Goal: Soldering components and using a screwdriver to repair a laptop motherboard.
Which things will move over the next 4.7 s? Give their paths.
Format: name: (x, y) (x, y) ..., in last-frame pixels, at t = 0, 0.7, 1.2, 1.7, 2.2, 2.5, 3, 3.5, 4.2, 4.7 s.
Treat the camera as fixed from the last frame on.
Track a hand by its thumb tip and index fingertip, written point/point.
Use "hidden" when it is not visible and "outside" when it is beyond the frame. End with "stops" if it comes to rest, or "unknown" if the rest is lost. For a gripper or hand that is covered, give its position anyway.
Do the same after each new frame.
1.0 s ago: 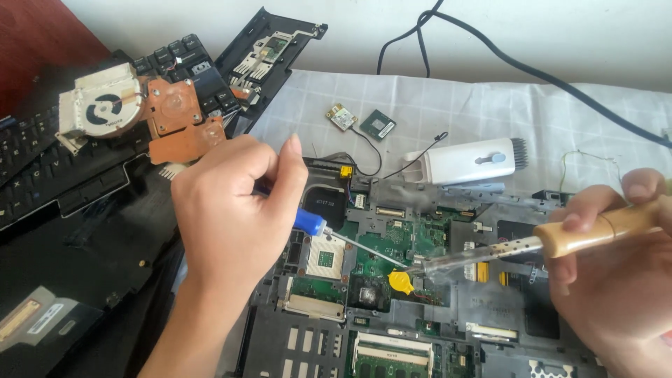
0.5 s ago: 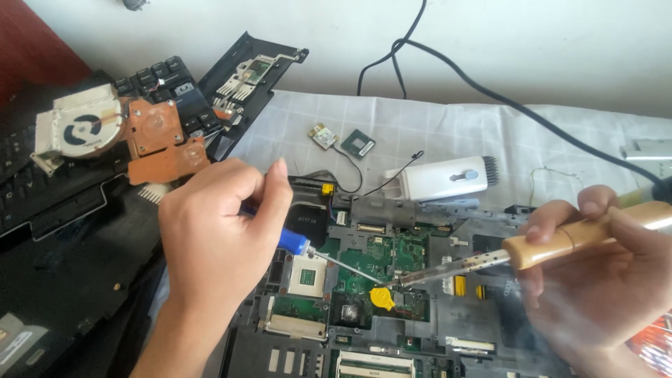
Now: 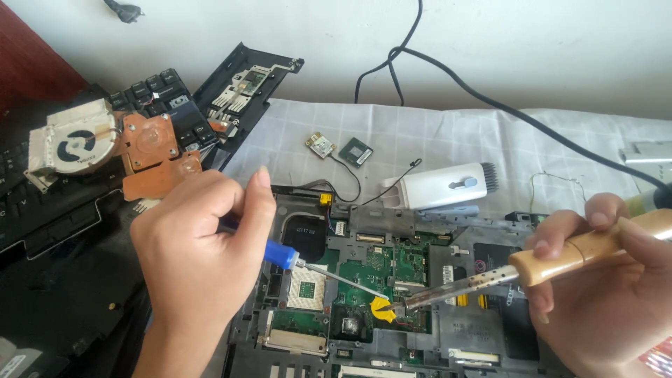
blue-handled screwdriver: (297, 261) (294, 225) (315, 241) (336, 257) stops
wooden-handled soldering iron: (530, 268) (541, 283) (565, 288) (592, 294) (598, 298) (597, 304) (577, 338) (622, 372) (598, 322) (599, 312)
black power cord with plug: (478, 96) (478, 96) outside outside (549, 129) (508, 132) (400, 110) (450, 135) (462, 137) (474, 134)
square green CPU chip: (356, 152) (356, 152) (356, 152) (356, 152) (356, 152) (356, 152) (356, 152) (356, 152) (356, 152) (349, 175)
left hand: (258, 169)/(225, 240) (293, 214)/(268, 223) unknown
right hand: (622, 228)/(591, 234) (638, 216)/(581, 244) (474, 248)/(467, 255) outside/(645, 239) outside/(620, 180) outside/(620, 144) (659, 218)/(518, 197) outside/(520, 194) outside/(557, 192) outside/(564, 188)

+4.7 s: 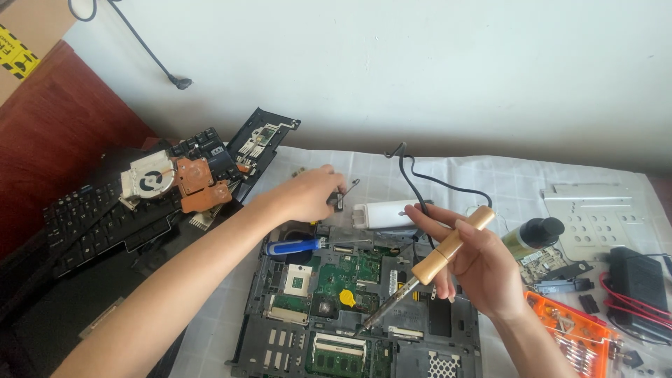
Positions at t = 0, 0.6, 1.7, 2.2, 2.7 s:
blue-handled screwdriver: (319, 244) (319, 244) (319, 244) (312, 222) (286, 231)
wooden-handled soldering iron: (426, 270) (422, 273) (409, 275) (413, 269) (416, 263)
black power cord with plug: (407, 178) (407, 177) (415, 177) (437, 176) (455, 185)
square green CPU chip: (335, 200) (193, 158) (176, 206) stops
small wireless card with antenna wire: hidden (183, 144) (126, 233) stops
left hand: (333, 211)/(344, 197) (190, 160)/(191, 148) (276, 232)/(286, 218) (305, 237)/(309, 225) (252, 193)/(254, 185)
right hand: (463, 226)/(423, 214) (457, 229)/(420, 214) (448, 237)/(419, 211) (452, 239)/(434, 215) (455, 239)/(441, 224)

